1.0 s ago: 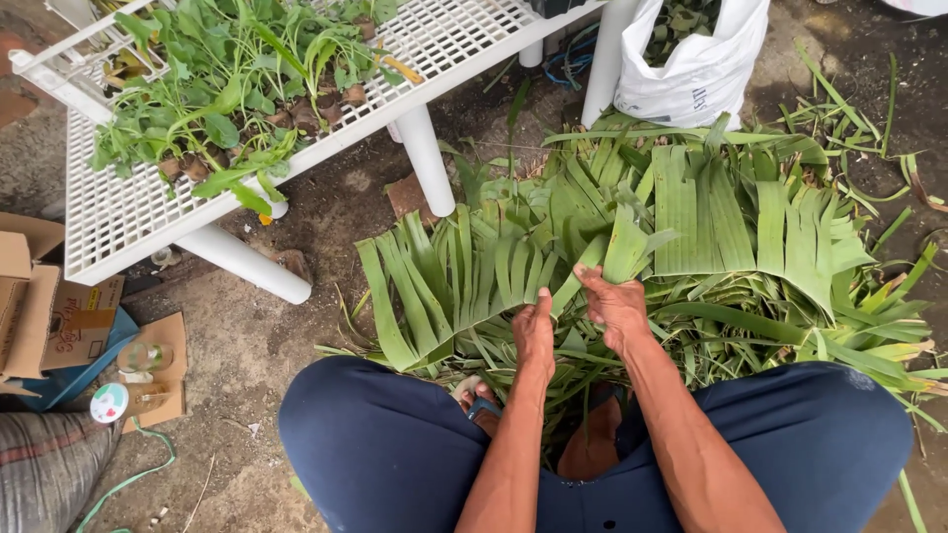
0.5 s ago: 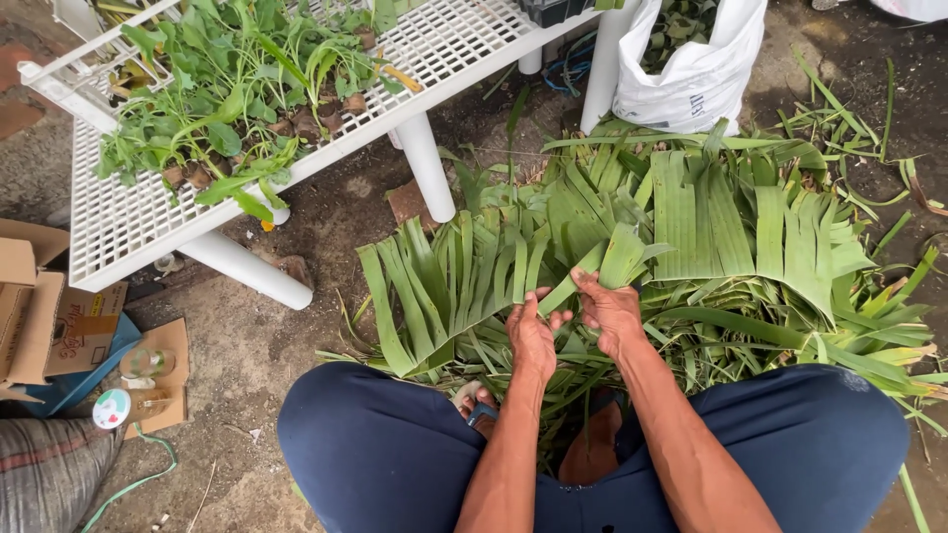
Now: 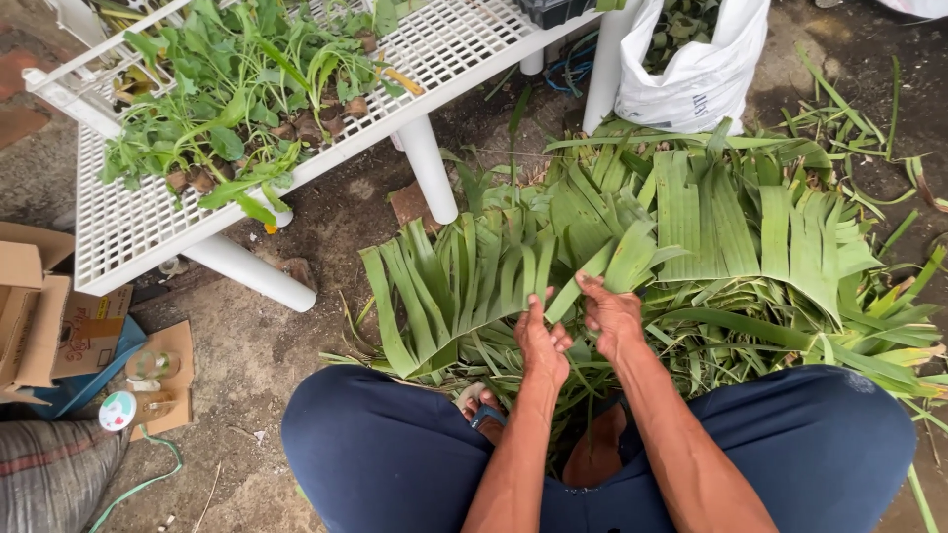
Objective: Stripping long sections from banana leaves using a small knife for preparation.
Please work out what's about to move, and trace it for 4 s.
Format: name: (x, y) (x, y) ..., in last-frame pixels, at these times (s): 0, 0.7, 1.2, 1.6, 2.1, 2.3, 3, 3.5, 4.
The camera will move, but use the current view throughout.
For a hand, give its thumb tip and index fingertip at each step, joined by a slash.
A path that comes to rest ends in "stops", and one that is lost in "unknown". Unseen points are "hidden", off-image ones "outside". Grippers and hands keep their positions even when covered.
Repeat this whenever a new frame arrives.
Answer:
bunch of banana leaf strips: (630, 261) (638, 265) (620, 266) (653, 263) (608, 268) (611, 270) (727, 248) (714, 251) (662, 255)
left hand: (529, 295)/(550, 292) (583, 311)/(570, 312) (590, 313)/(569, 315) (532, 301)/(554, 311) (560, 307)/(562, 314) (533, 299)/(547, 315) (535, 297)/(523, 281) (518, 299)/(509, 288) (520, 299)/(512, 290)
right hand: (579, 277)/(587, 289) (587, 275)/(598, 286) (580, 273)/(585, 296) (612, 266)/(609, 278) (567, 304)/(583, 317) (574, 299)/(585, 310) (711, 234)/(695, 254) (693, 245)/(661, 261) (627, 253)/(614, 266)

